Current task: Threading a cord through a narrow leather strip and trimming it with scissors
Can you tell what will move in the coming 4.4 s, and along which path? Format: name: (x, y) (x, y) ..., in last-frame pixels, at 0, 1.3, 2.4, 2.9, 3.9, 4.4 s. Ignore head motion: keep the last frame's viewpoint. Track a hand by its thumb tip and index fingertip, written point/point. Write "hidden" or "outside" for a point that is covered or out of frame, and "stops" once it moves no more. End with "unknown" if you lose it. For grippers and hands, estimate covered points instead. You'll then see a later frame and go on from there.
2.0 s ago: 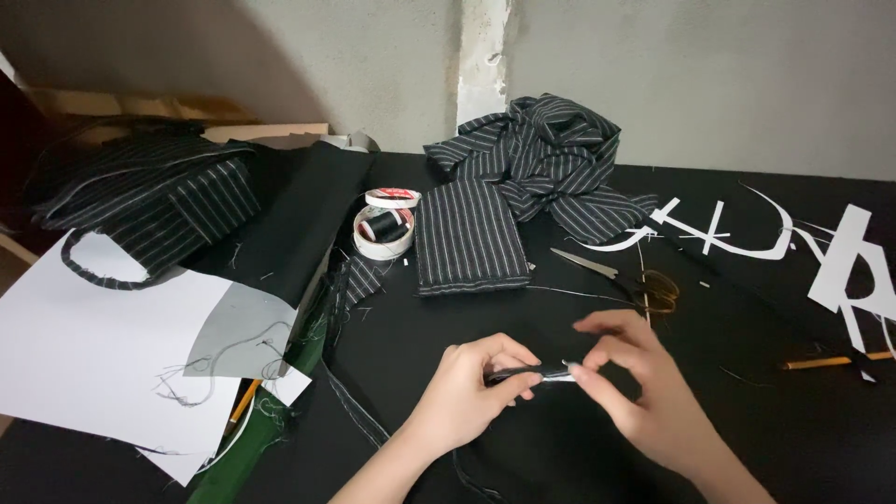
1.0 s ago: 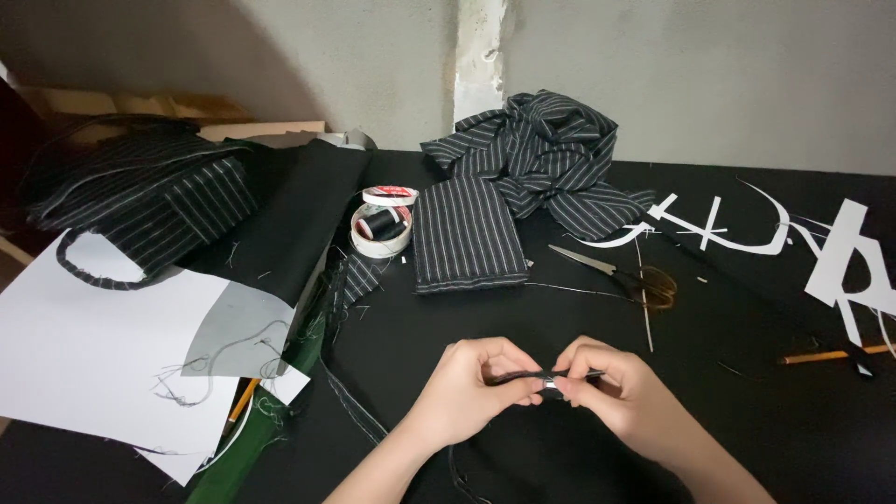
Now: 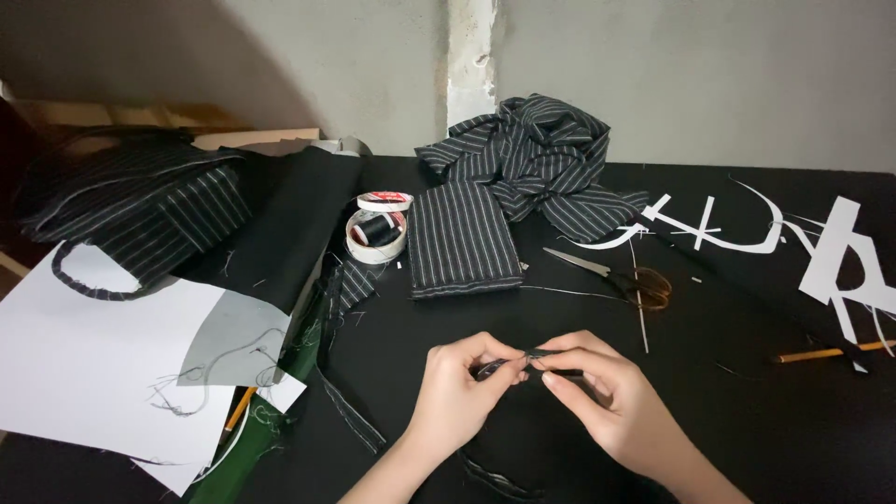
narrow dark pinstriped fabric strip: (524, 361) (550, 382) (542, 370) (542, 376) (549, 376) (550, 375)
left hand: (522, 362)/(527, 365) (544, 388)/(542, 385) (545, 382)/(548, 357) (541, 383)/(543, 377) (542, 375)/(542, 368) (543, 381)/(546, 355)
right hand: (551, 378)/(530, 369) (642, 303)/(641, 306) (560, 392)/(570, 397) (559, 392)/(564, 393) (557, 382)/(559, 381) (557, 384)/(561, 387)

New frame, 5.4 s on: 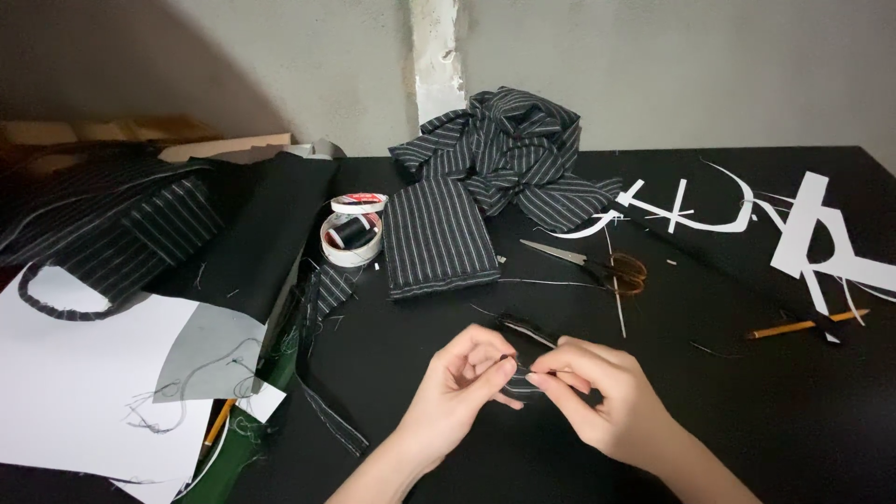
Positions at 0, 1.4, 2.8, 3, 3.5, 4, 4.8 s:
narrow dark pinstriped fabric strip: (522, 381) (537, 377) (526, 362) (526, 361) (527, 361) (512, 335) (515, 317)
left hand: (513, 365)/(516, 360) (512, 362)/(508, 354) (505, 376)/(500, 352) (502, 376)/(503, 367) (498, 368)/(500, 357) (488, 340)/(495, 337) (473, 323)/(479, 325)
right hand: (534, 378)/(537, 381) (593, 328)/(578, 335) (559, 366)/(584, 393) (561, 366)/(587, 394) (558, 358)/(560, 371) (538, 334)/(542, 335) (551, 273)/(538, 289)

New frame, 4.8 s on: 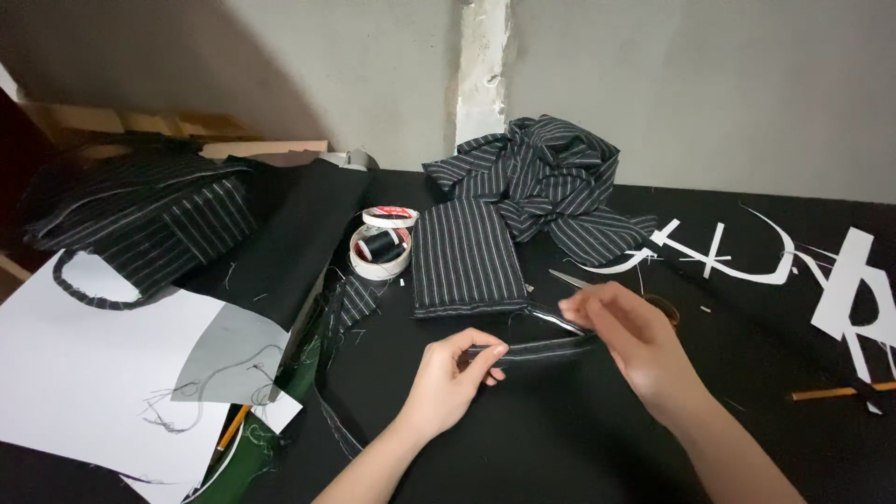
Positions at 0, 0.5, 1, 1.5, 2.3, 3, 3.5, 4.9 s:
narrow dark pinstriped fabric strip: (546, 349) (517, 361) (519, 363) (525, 357) (545, 386) (563, 384) (575, 411) (532, 403)
left hand: (503, 350)/(508, 352) (507, 356)/(511, 356) (507, 356)/(510, 358) (512, 358)/(514, 363) (520, 372)/(528, 369) (522, 372)/(527, 373) (539, 392)/(540, 399) (518, 364)/(510, 337)
right hand: (589, 308)/(575, 323) (532, 362)/(545, 379) (535, 362)/(547, 380) (529, 354)/(537, 370) (531, 354)/(521, 368) (590, 299)/(578, 312) (601, 300)/(592, 303) (534, 346)/(531, 371)

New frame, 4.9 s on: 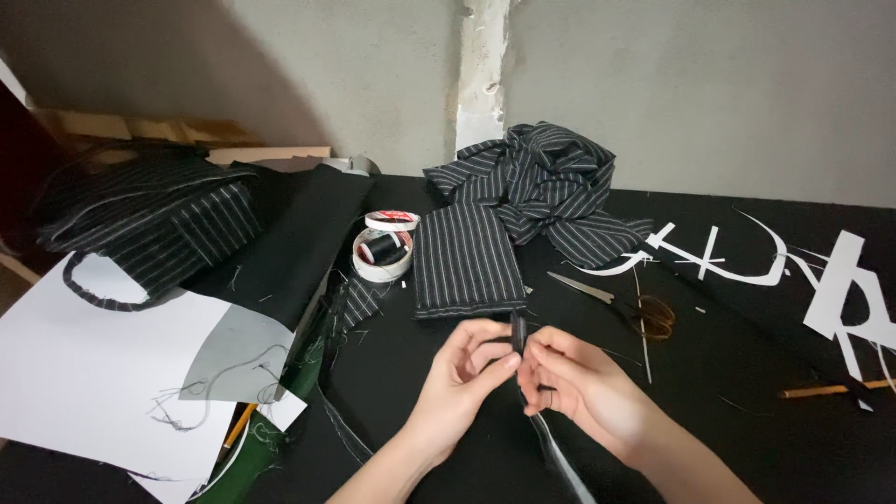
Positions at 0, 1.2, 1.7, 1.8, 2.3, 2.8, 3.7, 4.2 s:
narrow dark pinstriped fabric strip: (529, 399) (478, 434) (478, 431) (481, 429) (492, 427) (497, 421) (549, 435) (574, 445)
left hand: (516, 360)/(508, 335) (512, 390)/(529, 386) (509, 383)/(527, 380) (506, 387)/(529, 382) (522, 393)/(532, 389) (507, 369)/(526, 355) (529, 393)/(519, 400) (545, 429)/(531, 426)
right hand: (531, 344)/(528, 368) (582, 307)/(567, 318) (579, 308)/(570, 314) (584, 305)/(574, 308) (581, 303)/(571, 301) (567, 310)/(558, 308) (583, 358)/(571, 358) (602, 355)/(597, 352)

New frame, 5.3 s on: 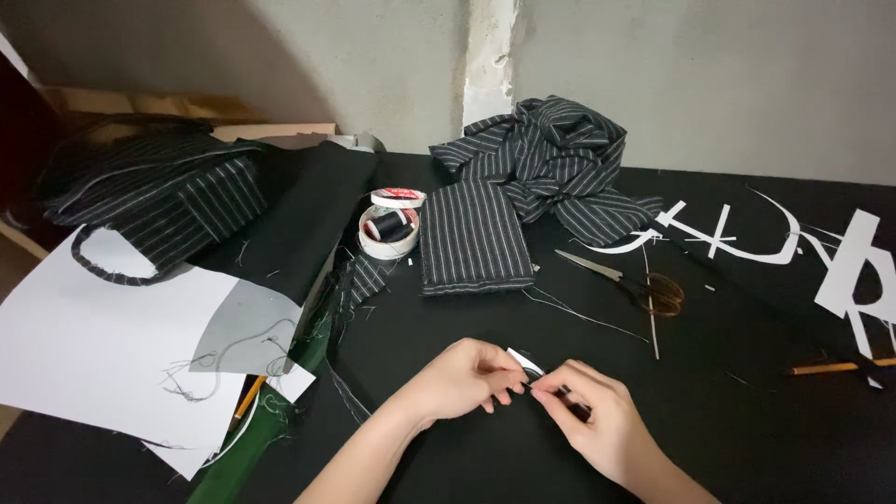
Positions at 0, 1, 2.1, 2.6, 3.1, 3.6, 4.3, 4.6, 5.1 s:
narrow dark pinstriped fabric strip: (539, 381) (548, 372) (574, 429) (578, 430) (578, 427) (583, 431) (595, 428) stops
left hand: (519, 375)/(527, 389) (535, 391)/(545, 388) (517, 398)/(523, 400) (515, 399)/(521, 400) (512, 386)/(533, 379) (521, 391)/(534, 384) (526, 392)/(527, 388) (541, 389)/(533, 384) (542, 387)/(544, 375)
right hand: (540, 395)/(537, 400) (552, 383)/(533, 369) (579, 361)/(572, 367) (580, 361)/(574, 368) (571, 364)/(572, 373) (583, 354)/(581, 371) (649, 331)/(640, 341) (647, 333)/(638, 341) (639, 335)/(629, 345)

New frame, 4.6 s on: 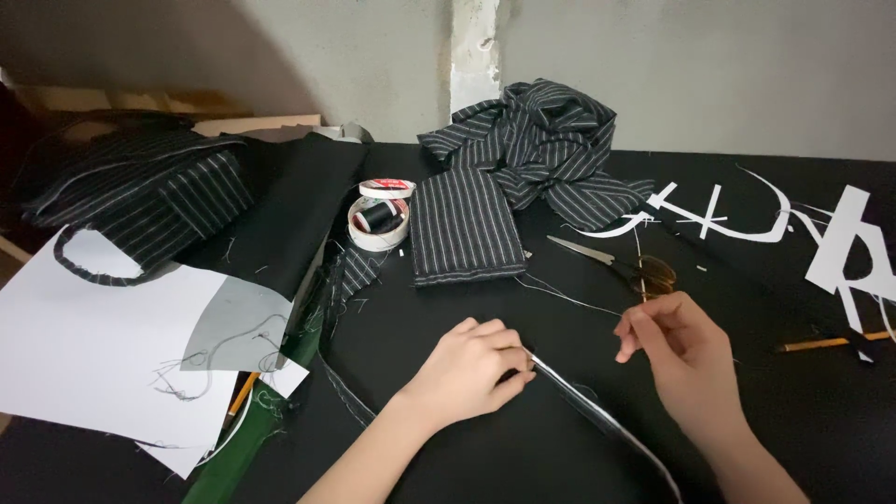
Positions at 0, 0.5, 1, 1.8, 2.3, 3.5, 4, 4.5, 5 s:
narrow dark pinstriped fabric strip: (591, 410) (593, 412) (592, 415) (579, 419) (577, 419) (576, 420) (574, 418) (579, 421) (581, 423)
scissors with amber handles: (620, 263) (620, 263) (620, 263) (633, 268) (625, 415) (619, 404) (658, 371) (691, 317) (691, 317)
left hand: (532, 376)/(524, 372) (534, 374)/(535, 362) (536, 365)/(532, 367) (531, 357)/(525, 365) stops
right hand: (637, 316)/(627, 325) (628, 318)/(619, 329) (615, 336)/(603, 347) (651, 284)/(658, 279) (650, 450)/(658, 446) (646, 434)/(655, 435) (686, 413)/(691, 408) (607, 332)/(639, 351) (584, 322)/(590, 326)

